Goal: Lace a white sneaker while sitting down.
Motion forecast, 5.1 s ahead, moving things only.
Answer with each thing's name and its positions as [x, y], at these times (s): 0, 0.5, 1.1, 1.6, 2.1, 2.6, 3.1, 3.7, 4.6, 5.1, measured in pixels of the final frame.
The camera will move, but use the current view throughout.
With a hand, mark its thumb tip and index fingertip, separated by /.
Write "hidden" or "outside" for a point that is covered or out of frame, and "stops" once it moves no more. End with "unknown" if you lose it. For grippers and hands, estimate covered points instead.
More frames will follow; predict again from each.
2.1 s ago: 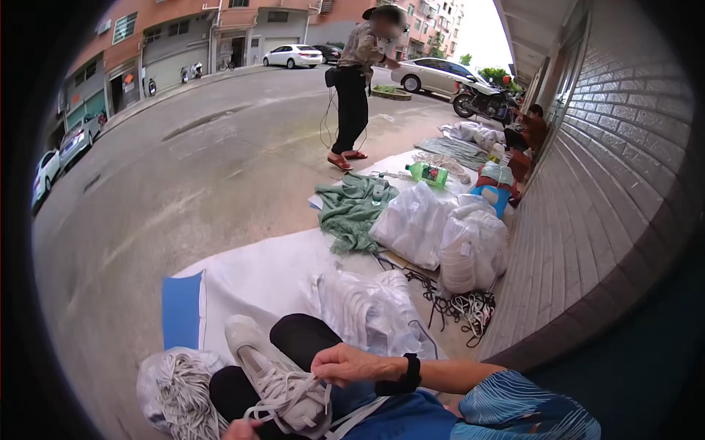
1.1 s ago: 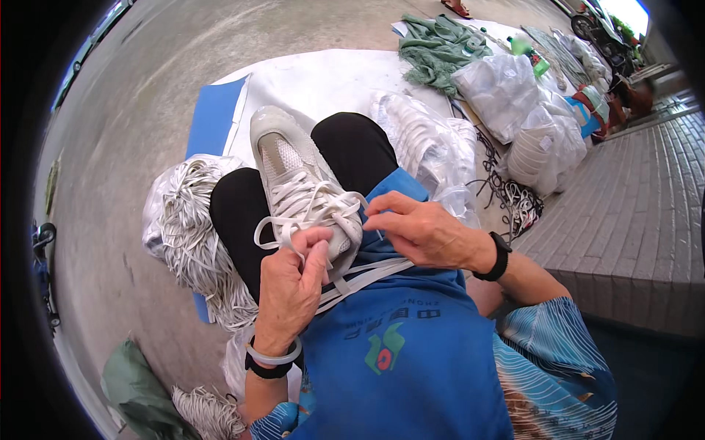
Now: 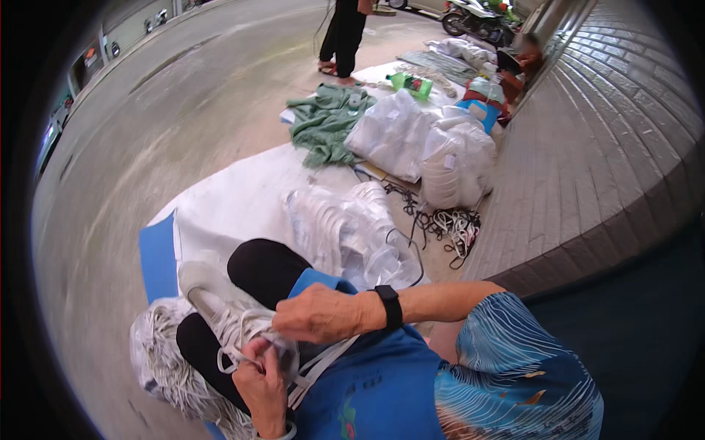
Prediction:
white mesh sneaker upper: [237, 319] [234, 318] [233, 317] [232, 316] [231, 312] [230, 315] [223, 321] [234, 321] [230, 319] [232, 309]
left hand: [270, 348]/[267, 343] [274, 343]/[271, 339] [279, 342]/[273, 336] [274, 350]/[273, 351] [233, 371]/[231, 377] [220, 375]/[233, 376] [234, 378]/[233, 369] [234, 369]/[237, 363] [239, 368]/[233, 367] [250, 364]/[243, 364]
right hand: [289, 334]/[289, 327] [290, 323]/[287, 318] [288, 327]/[289, 323] [289, 332]/[284, 326] [279, 383]/[270, 375] [267, 373]/[263, 366] [257, 366]/[243, 359] [284, 379]/[268, 372] [260, 368]/[257, 361] [265, 369]/[261, 363]

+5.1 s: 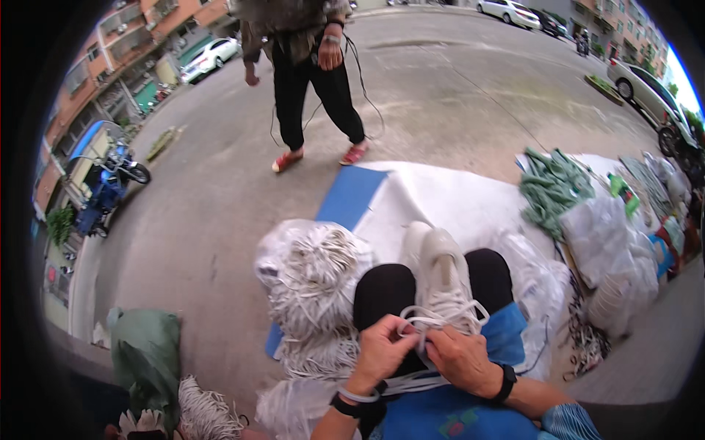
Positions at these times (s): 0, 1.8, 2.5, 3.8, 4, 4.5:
left hand: [417, 336]/[410, 332] [391, 330]/[384, 325] [425, 369]/[423, 365] [463, 374]/[462, 358] [464, 380]/[465, 357] [471, 374]/[463, 358]
right hand: [428, 348]/[430, 342] [457, 333]/[461, 328] [465, 316]/[465, 307] [481, 303]/[480, 286] [472, 305]/[473, 284] [471, 293]/[468, 288]

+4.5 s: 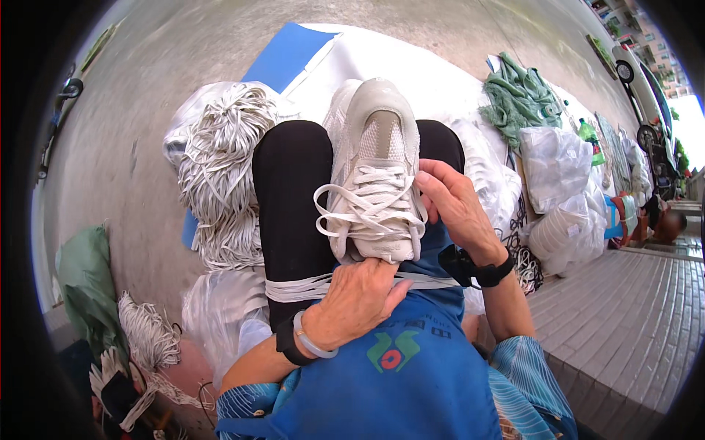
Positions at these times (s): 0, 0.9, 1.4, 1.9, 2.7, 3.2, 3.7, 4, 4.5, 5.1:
white mesh sneaker upper: [378, 174] [215, 191] [286, 64] [518, 131] hidden hidden hidden hidden hidden hidden
white mesh sneaker upper: hidden [372, 171] [375, 172] [376, 141] [382, 172] [378, 167] [369, 165] [372, 177] [370, 183] [370, 183]
flat white shoelace: [370, 203] [204, 139] [255, 19] [500, 91] hidden hidden hidden hidden hidden hidden
left hand: [405, 287]/[397, 264] [174, 250]/[185, 218] [256, 122]/[263, 85] [519, 189]/[521, 158] [369, 236]/[394, 177] [368, 242]/[382, 179] [361, 248]/[358, 179] [368, 249]/[370, 187] [291, 248]/[286, 233] [362, 294]/[365, 275]
right hand: [418, 176]/[412, 169] [398, 209]/[409, 179] [399, 219]/[413, 177] [420, 211]/[442, 168] [411, 225]/[415, 190] [408, 227]/[410, 189] [397, 242]/[402, 175] [403, 241]/[405, 185] [408, 280]/[409, 272] [414, 273]/[409, 268]

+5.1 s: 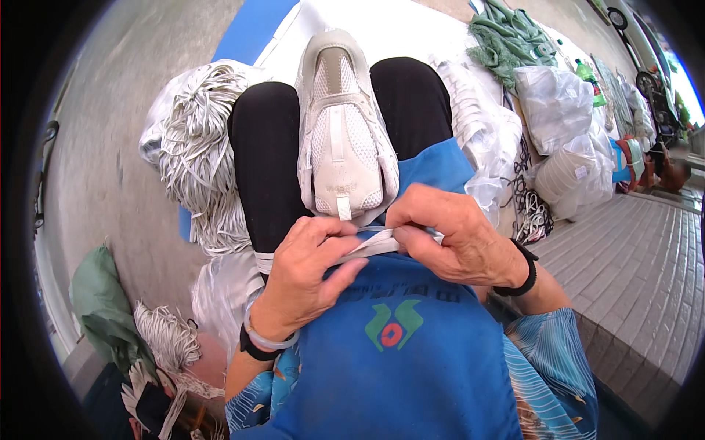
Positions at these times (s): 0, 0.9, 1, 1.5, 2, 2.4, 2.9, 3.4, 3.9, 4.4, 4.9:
flat white shoelace: [377, 241] [319, 157] [328, 150] [343, 164] [338, 163] [351, 150] [336, 169] [347, 168] [339, 165] [338, 163] [331, 167]
right hand: [406, 231]/[399, 226] [533, 57]/[508, 56] [433, 116]/[432, 105] [380, 194]/[394, 141] [375, 202]/[391, 145] [364, 248]/[328, 198] [442, 199]/[419, 158] [426, 157]/[418, 141] [461, 114]/[438, 97] [513, 108]/[480, 94] [346, 225]/[344, 214]

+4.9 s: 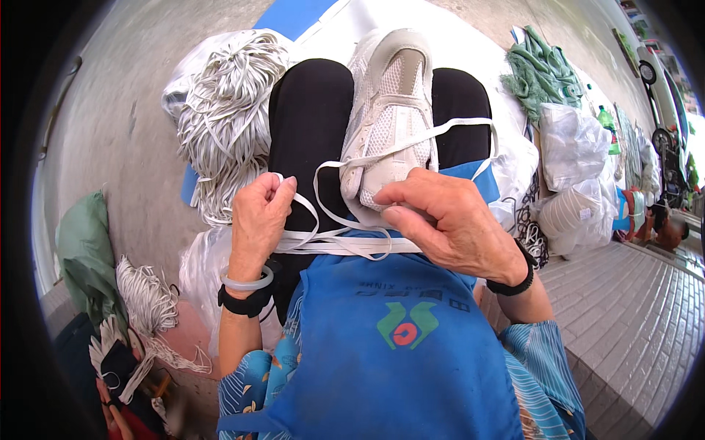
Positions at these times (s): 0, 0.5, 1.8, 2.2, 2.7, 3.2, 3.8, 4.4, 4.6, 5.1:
white mesh sneaker upper: [390, 130] [390, 130] [399, 117] [405, 104] [398, 114] [411, 126] [398, 122] stops
flat white shoelace: [369, 158] [369, 159] [428, 132] [444, 126] [436, 128] [401, 155] [388, 163] stops
left hand: [293, 176]/[287, 201] [365, 256]/[366, 243] [409, 148]/[397, 137] [424, 144]/[421, 143] [413, 165]/[413, 163] [320, 156]/[327, 174] [317, 104]/[322, 76] [381, 111]/[364, 126] stops
right hand: [389, 218]/[387, 206] [363, 232]/[362, 227] [430, 178]/[445, 170] [428, 177]/[435, 164] [418, 187]/[427, 171] [453, 137]/[455, 130] [423, 119]/[425, 115] [422, 117]/[428, 116] [424, 116]/[423, 117] [416, 110]/[419, 111]

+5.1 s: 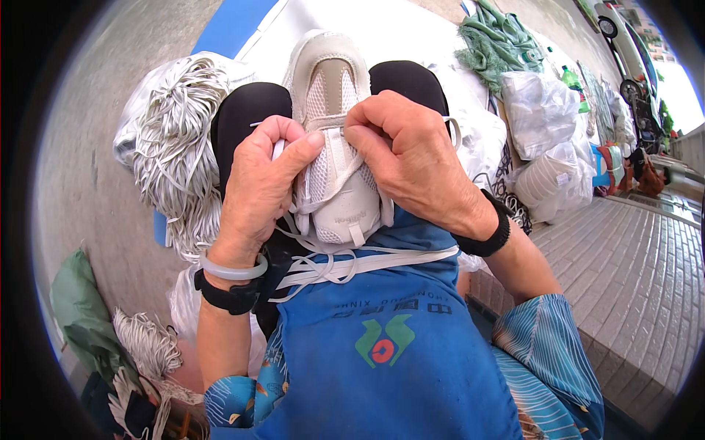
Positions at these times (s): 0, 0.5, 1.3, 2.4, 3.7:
white mesh sneaker upper: [336, 143] [335, 154] [335, 150] [327, 123] [327, 123]
flat white shoelace: [334, 189] [331, 185] [334, 186] [285, 219] [307, 172]
left hand: [317, 132]/[304, 147] [317, 136]/[306, 148] [317, 142]/[305, 145] [232, 145]/[238, 120] [297, 174]/[310, 170]
right hand: [355, 124]/[360, 124] [349, 120]/[352, 113] [352, 129]/[342, 109] [311, 246]/[308, 234] [297, 158]/[293, 147]

